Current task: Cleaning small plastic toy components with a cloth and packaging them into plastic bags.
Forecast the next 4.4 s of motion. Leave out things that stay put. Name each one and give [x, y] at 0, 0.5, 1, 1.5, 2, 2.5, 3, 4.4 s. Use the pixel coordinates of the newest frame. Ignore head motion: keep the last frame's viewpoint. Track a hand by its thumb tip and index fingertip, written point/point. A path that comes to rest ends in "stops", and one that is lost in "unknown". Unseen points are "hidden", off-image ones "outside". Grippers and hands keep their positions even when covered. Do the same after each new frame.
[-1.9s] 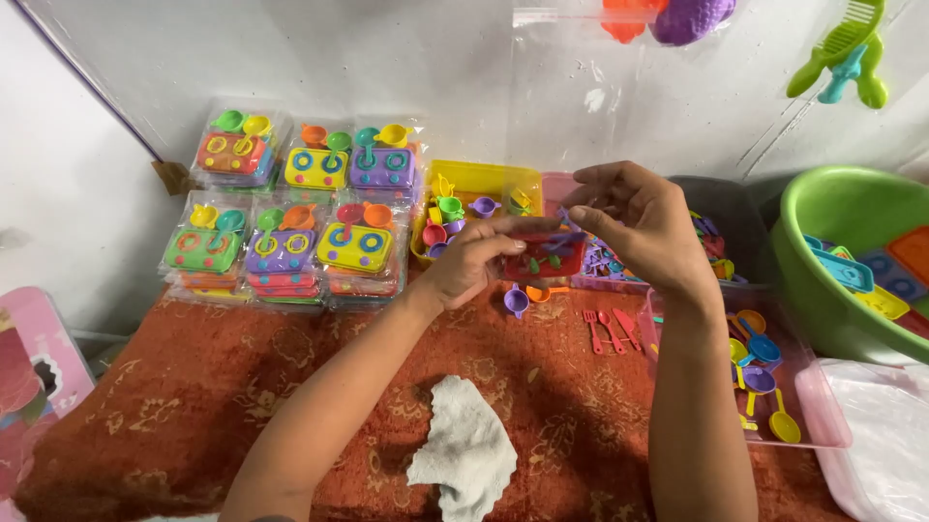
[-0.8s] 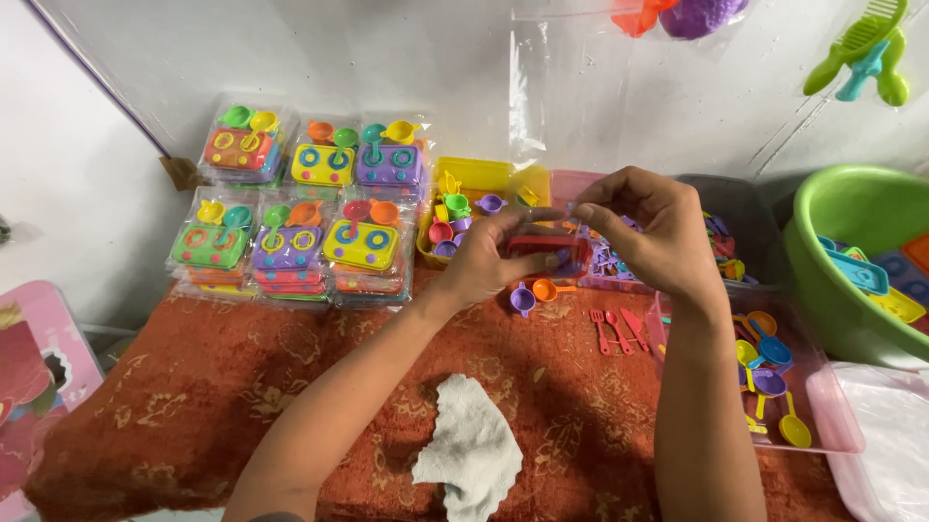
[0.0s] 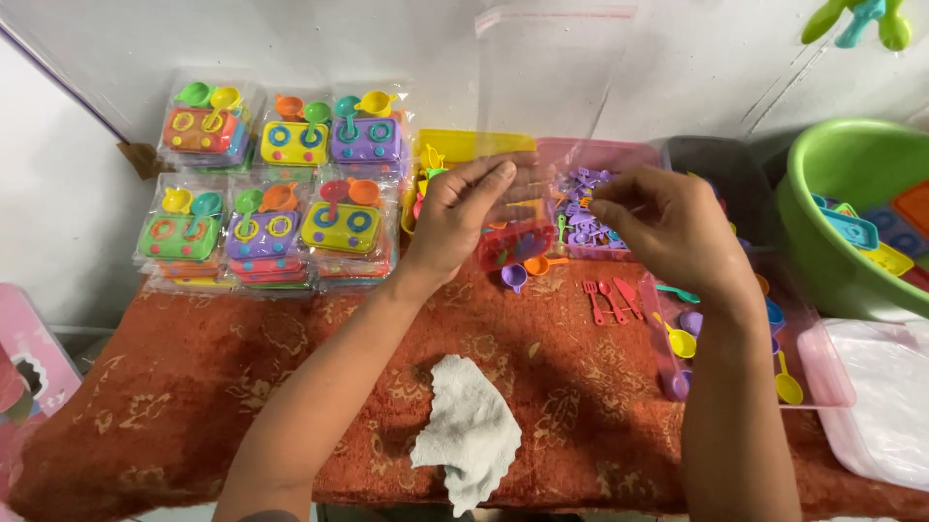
clear plastic bag: [540, 138] [538, 135] [532, 134] [536, 139] [549, 152] [555, 174] [578, 197] [554, 199]
red toy stove: [515, 245] [510, 253] [507, 251] [509, 255] [514, 267] [521, 273] stops
red toy cutlery set: [613, 302] [592, 295] [550, 322] [546, 316] [589, 166] [644, 111] [660, 100] [558, 181]
left hand: [514, 167]/[534, 153] [506, 165]/[530, 153] [503, 163]/[530, 151] [503, 167]/[529, 150] [514, 177]/[539, 167] [534, 194]/[556, 187] [555, 228]/[576, 212] [539, 208]/[558, 190]
right hand: [594, 208]/[598, 196] [570, 340]/[567, 314] [573, 336]/[582, 322] [575, 315]/[573, 299] [634, 147]/[653, 129] [699, 104]/[712, 93] [714, 96]/[720, 88] [586, 160]/[639, 58]

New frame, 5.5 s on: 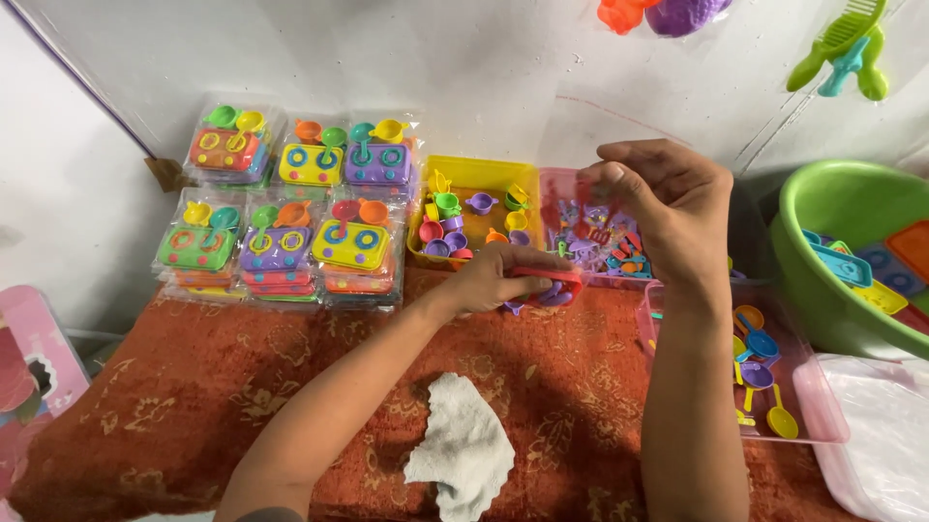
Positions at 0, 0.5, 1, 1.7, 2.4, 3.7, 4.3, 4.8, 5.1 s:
clear plastic bag: [592, 203] [579, 183] [592, 186] [588, 186] [581, 170] [584, 162] [591, 169] stops
red toy stove: [549, 286] [549, 273] [553, 283] [551, 283] [548, 272] [547, 266] [555, 263] stops
red toy cutlery set: [581, 222] [555, 219] [563, 222] [564, 228] [563, 230] [556, 216] [565, 226] stops
left hand: [550, 281]/[566, 259] [549, 269]/[567, 246] [565, 262]/[574, 249] [564, 257]/[579, 243] [546, 230]/[564, 226] [544, 231]/[544, 224] [551, 255]/[557, 234] [553, 252]/[556, 231] [549, 246]/[551, 223]
right hand: [603, 163]/[605, 146] [573, 189]/[578, 170] [575, 180]/[589, 172] [584, 185]/[591, 172] [590, 187]/[591, 175] [569, 189]/[586, 194] [577, 189]/[589, 175] [574, 193]/[584, 178] [570, 190]/[590, 170]

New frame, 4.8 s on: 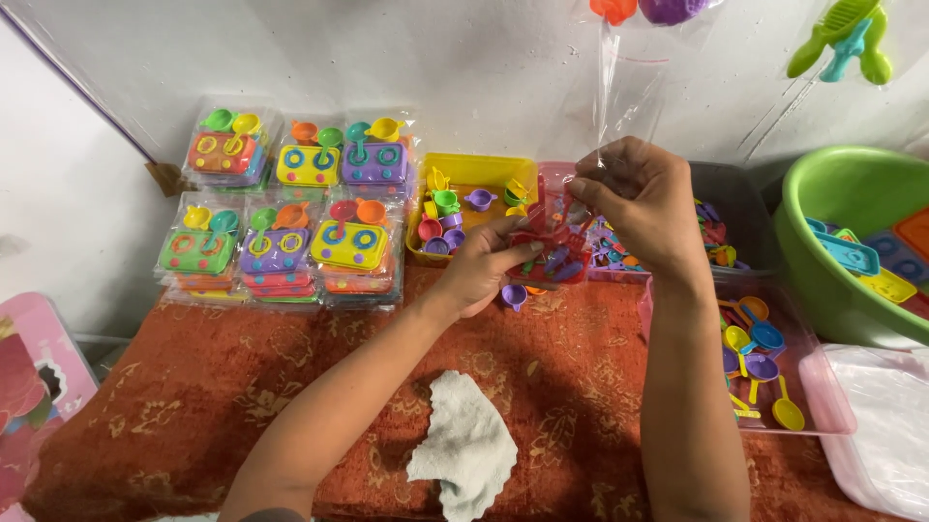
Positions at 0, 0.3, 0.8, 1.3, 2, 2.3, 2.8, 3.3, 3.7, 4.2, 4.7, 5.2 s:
clear plastic bag: [588, 162] [585, 160] [583, 147] [589, 151] [579, 151] [584, 155] [583, 156] [570, 152] [564, 144] [552, 144] [562, 141] [578, 155]
red toy stove: [552, 260] [551, 259] [546, 253] [546, 254] [540, 242] [546, 251] [552, 265] [545, 247] [538, 239] [535, 237] [540, 238] [546, 247]
red toy cutlery set: [559, 222] [558, 217] [553, 212] [556, 210] [546, 203] [550, 208] [558, 225] [552, 214] [535, 220] [528, 221] [535, 225] [543, 232]
left hand: [549, 248]/[552, 227] [545, 242]/[546, 220] [544, 235]/[547, 215] [528, 226]/[539, 222] [552, 248]/[547, 199] [537, 239]/[545, 214] [534, 244]/[555, 230] [550, 256]/[545, 206] [554, 252]/[543, 200] [540, 234]/[533, 203] [545, 235]/[542, 210] [548, 244]/[548, 218]
right hand: [568, 188]/[578, 173] [564, 185]/[584, 165] [562, 182]/[571, 169] [565, 183]/[564, 171] [563, 187]/[568, 176] [556, 192]/[561, 175] [545, 195]/[558, 183] [565, 180]/[575, 140] [556, 187]/[567, 175] [555, 193]/[564, 186] [571, 170]/[576, 162] [579, 160]/[588, 148]

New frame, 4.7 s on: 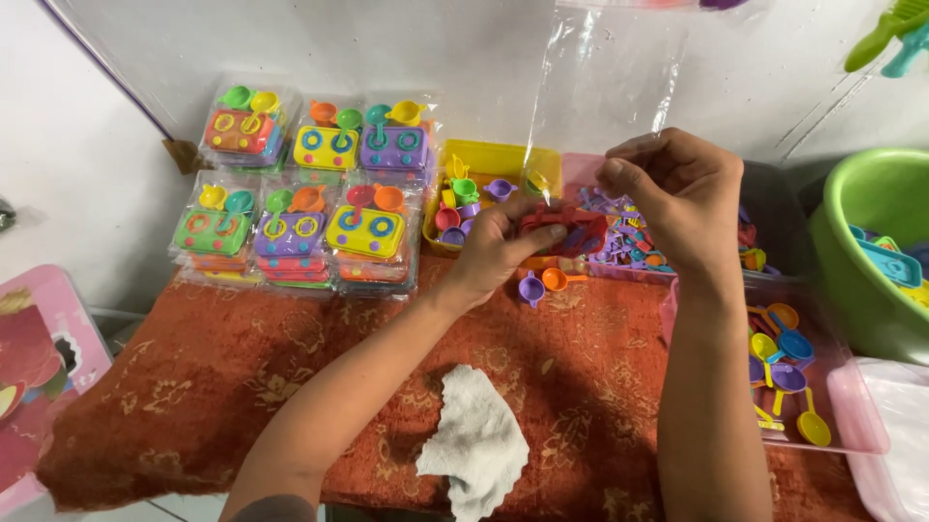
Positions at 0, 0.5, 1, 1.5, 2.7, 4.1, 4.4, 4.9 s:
clear plastic bag: [595, 130] [612, 145] [646, 140] [548, 197] [510, 156] [572, 216] [582, 214] [584, 223]
red toy stove: [565, 232] [571, 242] [598, 239] [537, 247] [511, 247] [524, 286] [527, 286] [534, 291]
red toy cutlery set: [560, 219] [569, 226] [600, 228] hidden hidden hidden hidden hidden
purple toy pot: [531, 289] [531, 289] [531, 289] hidden [531, 293] [713, 99] [637, 132] [619, 166]
left hand: [570, 229]/[568, 203] [573, 239]/[574, 212] [567, 235]/[545, 172] [571, 249]/[539, 165] [473, 143]/[511, 123] [561, 220]/[584, 219] [563, 220]/[584, 219] [571, 232]/[588, 234]
right hand: [603, 161]/[609, 153] [614, 151]/[624, 138] [656, 133]/[659, 145] [547, 184]/[541, 186] [529, 302]/[529, 286] [731, 105]/[729, 94] [619, 152]/[646, 123] [627, 163]/[632, 163]

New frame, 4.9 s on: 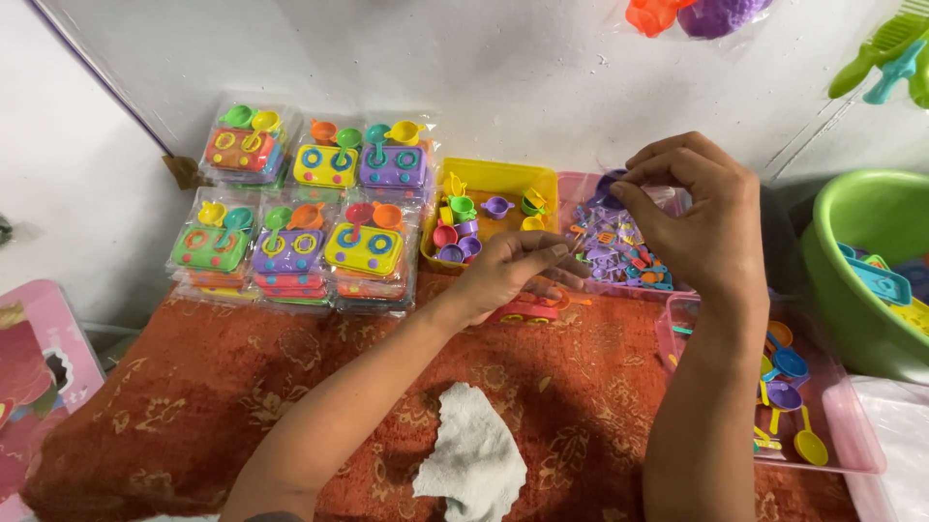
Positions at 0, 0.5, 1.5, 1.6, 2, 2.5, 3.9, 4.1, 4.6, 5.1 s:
clear plastic bag: [581, 244] [583, 247] [558, 250] [551, 246] [536, 214] [557, 158] [523, 255] [520, 255] [526, 256] [533, 260]
red toy stove: [531, 310] [534, 312] [530, 315] [531, 312] [533, 284] [555, 241] [517, 324] [515, 324] [521, 328] [524, 331]
purple toy pot: [614, 190] [608, 204] [543, 276] [537, 283] [525, 252] [528, 228] [497, 302] [496, 303] [500, 310] [503, 310]
orange toy pan: [563, 300] [563, 300] [563, 300] [563, 300] [563, 300] [563, 300] [562, 310] [580, 289] [669, 186] [581, 173]
left hand: [567, 252]/[584, 253] [570, 269]/[591, 252] [560, 245]/[575, 222] [553, 238]/[573, 220] [521, 201]/[544, 183] [550, 258]/[549, 175] [515, 323]/[514, 287] [515, 321]/[514, 285] [516, 324]/[518, 294] [522, 328]/[521, 295]
right hand: [622, 185]/[627, 186] [622, 190]/[621, 186] [585, 184]/[583, 165] [587, 179]/[605, 136] [549, 266]/[564, 179] [573, 207]/[574, 196] [565, 317]/[560, 312] [564, 323]/[564, 315] [705, 181]/[689, 173] [608, 170]/[588, 167]

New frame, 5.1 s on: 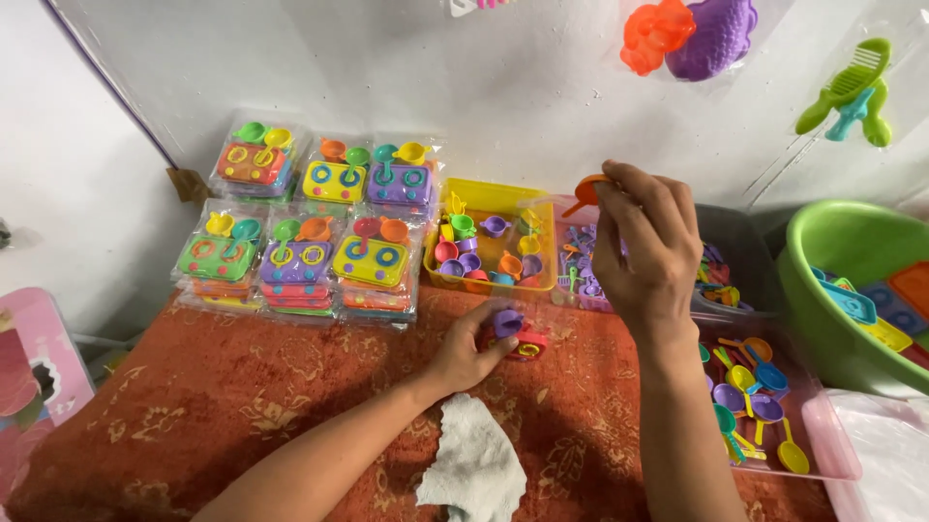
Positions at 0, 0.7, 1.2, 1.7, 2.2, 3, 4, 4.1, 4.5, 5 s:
clear plastic bag: [534, 276] [533, 271] [535, 276] [539, 275] [539, 279] [544, 279] [538, 262] [538, 261] [557, 268] [550, 284]
red toy stove: [525, 344] [522, 341] [524, 345] [524, 343] [525, 344] [525, 335] [515, 313] [514, 313] [536, 320] [528, 341]
purple toy pot: [507, 322] [505, 320] [507, 323] [509, 323] [511, 322] [525, 315] [522, 308] [521, 308] [538, 305] [523, 321]
orange toy pan: [589, 191] [558, 235] [607, 180] [579, 223] [585, 224] [589, 229] [585, 212] [581, 227] [583, 240] [569, 256]
left hand: [524, 341]/[523, 309] [519, 337]/[521, 307] [518, 340]/[522, 313] [519, 338]/[522, 315] [519, 338]/[522, 311] [543, 243]/[553, 248] [528, 233]/[540, 210] [526, 230]/[540, 210] [546, 317]/[545, 259] [535, 332]/[537, 283]
right hand: [611, 190]/[595, 187] [548, 238]/[558, 231] [572, 213]/[614, 170] [567, 232]/[580, 220] [565, 240]/[586, 219] [587, 229]/[597, 231] [557, 261]/[586, 202] [576, 238]/[583, 224] [588, 229]/[595, 231] [583, 237]/[588, 234]

